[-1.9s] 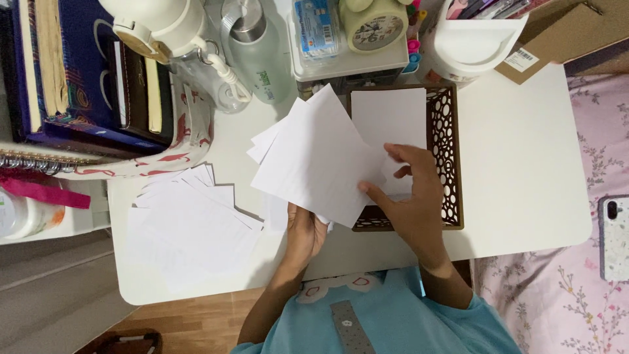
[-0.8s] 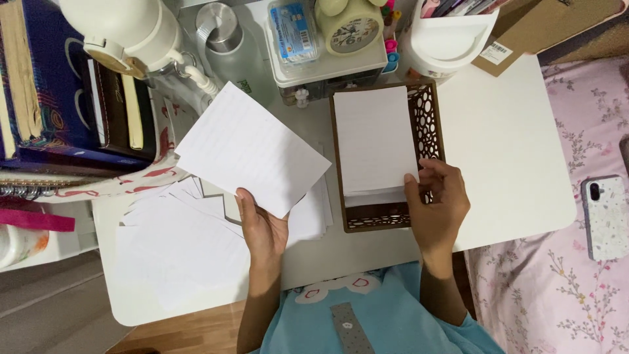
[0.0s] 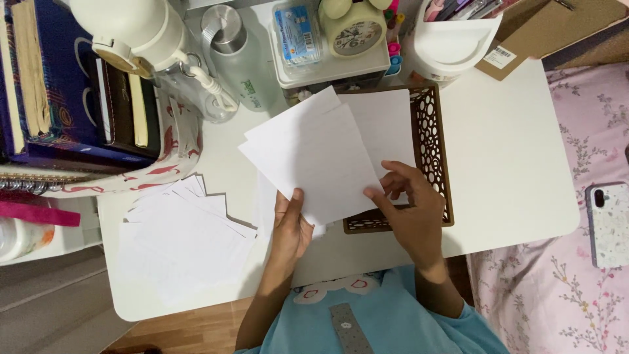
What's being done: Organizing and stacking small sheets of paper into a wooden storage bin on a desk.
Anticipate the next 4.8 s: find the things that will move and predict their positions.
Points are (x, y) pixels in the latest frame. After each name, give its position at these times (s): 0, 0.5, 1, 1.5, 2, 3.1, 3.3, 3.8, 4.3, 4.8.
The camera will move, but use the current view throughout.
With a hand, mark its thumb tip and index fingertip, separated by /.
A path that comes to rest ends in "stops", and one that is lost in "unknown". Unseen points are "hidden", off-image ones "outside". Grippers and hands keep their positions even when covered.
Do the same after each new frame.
thin bunch of white paper sheets: (303, 152) (272, 146) (248, 149) (265, 149) (306, 157) (240, 147) (245, 146) (258, 144) (313, 160) (319, 163)
small white paper sheet: (319, 161) (361, 155) (376, 141) (374, 141) (384, 131) hidden hidden hidden hidden hidden
small white paper sheet: hidden hidden hidden hidden (322, 153) (379, 135) (380, 137) (379, 139) (398, 121) (398, 121)
small white paper sheet: hidden hidden hidden hidden hidden hidden hidden hidden (326, 157) (352, 157)
left hand: (298, 191)/(301, 170) (278, 189)/(279, 172) (245, 190)/(241, 166) (262, 188)/(259, 167) (306, 192)/(303, 169) (238, 187)/(233, 165) (244, 187)/(242, 164) (254, 183)/(252, 163) (301, 192)/(301, 168) (294, 191)/(315, 190)
right hand: (368, 191)/(382, 166) (391, 185)/(409, 160) (409, 169)/(426, 148) (405, 166)/(424, 146) (373, 191)/(384, 160) (414, 170)/(429, 152) (414, 170)/(429, 151) (415, 172)/(431, 151) (387, 189)/(397, 161) (387, 184)/(398, 163)

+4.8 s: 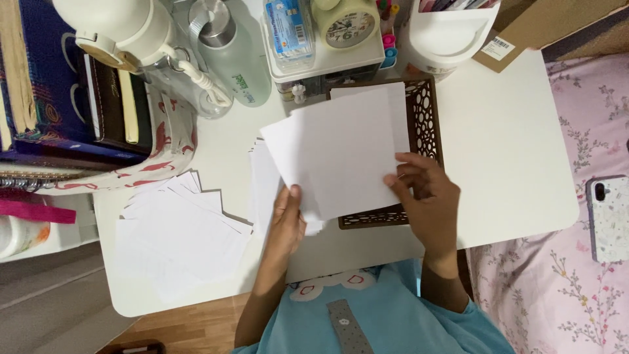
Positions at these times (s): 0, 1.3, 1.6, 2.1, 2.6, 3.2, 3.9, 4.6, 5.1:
thin bunch of white paper sheets: (316, 159) (319, 160) (363, 160) (374, 141) stops
thick bunch of white paper sheets: (268, 187) (268, 187) (268, 187) (268, 187) (268, 187) (268, 187) (268, 187) (276, 213) (278, 215)
small white paper sheet: (349, 153) (379, 137) (379, 137) hidden hidden hidden hidden hidden hidden
left hand: (291, 188)/(312, 187) (295, 187)/(300, 168) (324, 190)/(324, 161) (339, 192)/(318, 152) (346, 193)/(334, 154) (348, 194)/(345, 159) (285, 203)/(241, 178) (289, 211)/(257, 178) (285, 209)/(257, 177)
right hand: (385, 180)/(396, 158) (422, 160)/(436, 140) (393, 178)/(406, 152) (402, 154)/(419, 133) (400, 162)/(416, 137) (402, 163)/(405, 137) (457, 148)/(462, 130) (437, 155)/(444, 140) (435, 158)/(441, 140)

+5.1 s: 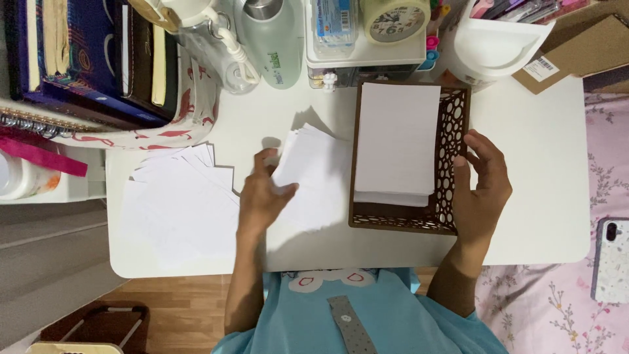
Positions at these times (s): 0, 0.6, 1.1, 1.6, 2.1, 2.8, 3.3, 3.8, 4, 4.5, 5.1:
thick bunch of white paper sheets: (313, 177) (281, 98) (319, 113) (299, 93) (261, 73) (271, 70) (290, 76) (325, 98) (324, 97) (318, 95) (321, 91)
small white paper sheet: hidden hidden (323, 115) (437, 58) (404, 117) (402, 121) (407, 115) stops
left hand: (297, 187)/(273, 152) (291, 140)/(288, 118) (314, 144)/(310, 126) (299, 132)/(286, 111) (260, 125)/(263, 103) (264, 125)/(267, 105) (280, 128)/(284, 108) (311, 147)/(306, 126) (312, 145)/(307, 127) (317, 148)/(303, 133) (320, 146)/(306, 133)
right hand: (460, 156)/(471, 138) (408, 163)/(412, 147) (383, 152)/(390, 131) (480, 129)/(498, 128) (439, 163)/(455, 154) (437, 163)/(456, 147) (460, 158)/(474, 148) (393, 170)/(404, 155) (380, 168)/(391, 151) (372, 166)/(384, 148) (381, 161)/(389, 148)

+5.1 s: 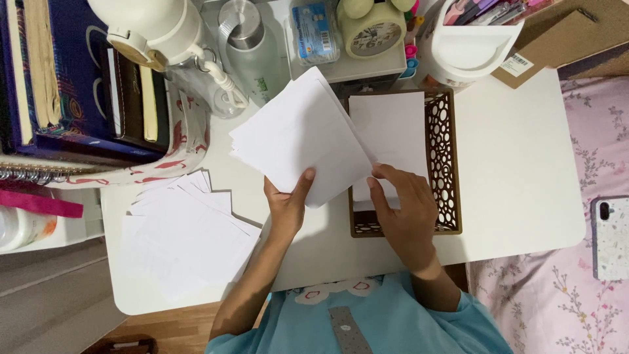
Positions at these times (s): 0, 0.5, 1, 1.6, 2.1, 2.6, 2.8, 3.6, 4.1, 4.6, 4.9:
thick bunch of white paper sheets: (303, 137) (302, 137) (283, 133) (253, 125) (266, 127) (298, 130) (304, 132) (313, 142) (256, 122) stops
small white paper sheet: hidden (307, 141) (376, 137) (392, 146) (396, 140) (396, 140) (396, 140) (396, 140) hidden hidden hidden
small white paper sheet: hidden hidden hidden hidden hidden hidden hidden (337, 147) (396, 144) stops
left hand: (312, 170)/(297, 157) (313, 172)/(301, 161) (303, 171)/(290, 153) (262, 160)/(244, 141) (269, 159)/(260, 141) (293, 162)/(281, 142) (300, 166)/(288, 146) (313, 171)/(303, 150) (260, 154)/(243, 139) (262, 155)/(246, 139) (262, 155)/(249, 138)
right hand: (372, 180)/(379, 168) (363, 186)/(373, 169) (417, 171)/(433, 155) (432, 173)/(448, 158) (433, 171)/(449, 156) (400, 181)/(406, 169) (375, 183)/(383, 163) (384, 179)/(399, 160) (431, 174)/(447, 159) (422, 174)/(438, 156) (421, 173)/(437, 156)

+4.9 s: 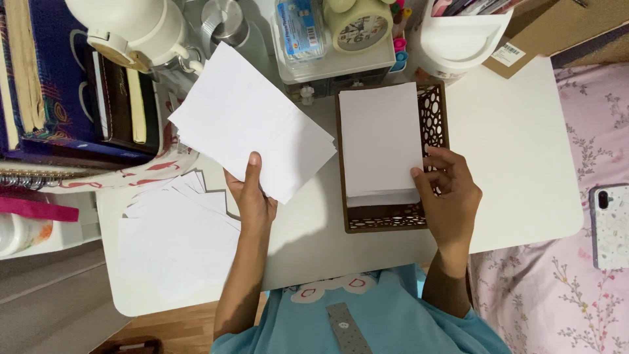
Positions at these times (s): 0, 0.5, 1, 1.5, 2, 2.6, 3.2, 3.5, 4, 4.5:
thick bunch of white paper sheets: (253, 122) (259, 122) (298, 126) (302, 129) (305, 134) (261, 119) (237, 119) (243, 119) (271, 124) (291, 129)
small white paper sheet: hidden hidden hidden hidden (311, 135) (404, 133) (381, 135) stops
left hand: (255, 154)/(241, 138) (261, 155)/(247, 140) (291, 162)/(281, 141) (297, 164)/(282, 144) (305, 167)/(295, 151) (262, 158)/(248, 140) (242, 157)/(225, 140) (248, 154)/(227, 140) (263, 159)/(250, 140) (275, 163)/(271, 141)
right hand: (415, 168)/(430, 151) (417, 169)/(433, 150) (426, 168)/(436, 156) (377, 173)/(388, 153) (370, 180)/(386, 156) (437, 163)/(459, 148) (411, 164)/(429, 146) (411, 164)/(429, 146) (443, 159)/(454, 147) (396, 192)/(421, 147)

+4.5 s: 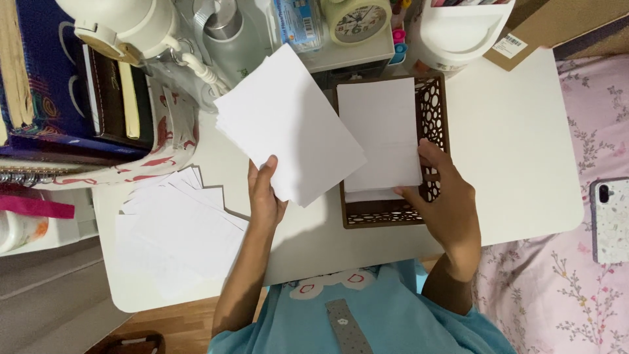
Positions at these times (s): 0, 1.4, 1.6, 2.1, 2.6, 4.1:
thick bunch of white paper sheets: (289, 125) (298, 136) (260, 123) (257, 122) (259, 122) (308, 135)
small white paper sheet: hidden (399, 137) (399, 135) (380, 134) (381, 133) (387, 124)
left hand: (273, 159)/(269, 137) (287, 167)/(265, 157) (247, 159)/(243, 133) (245, 161)/(239, 135) (245, 159)/(239, 133) (298, 171)/(288, 147)
right hand: (395, 189)/(421, 143) (430, 161)/(455, 146) (433, 156)/(457, 141) (413, 152)/(433, 134) (413, 151)/(431, 133) (370, 183)/(381, 161)

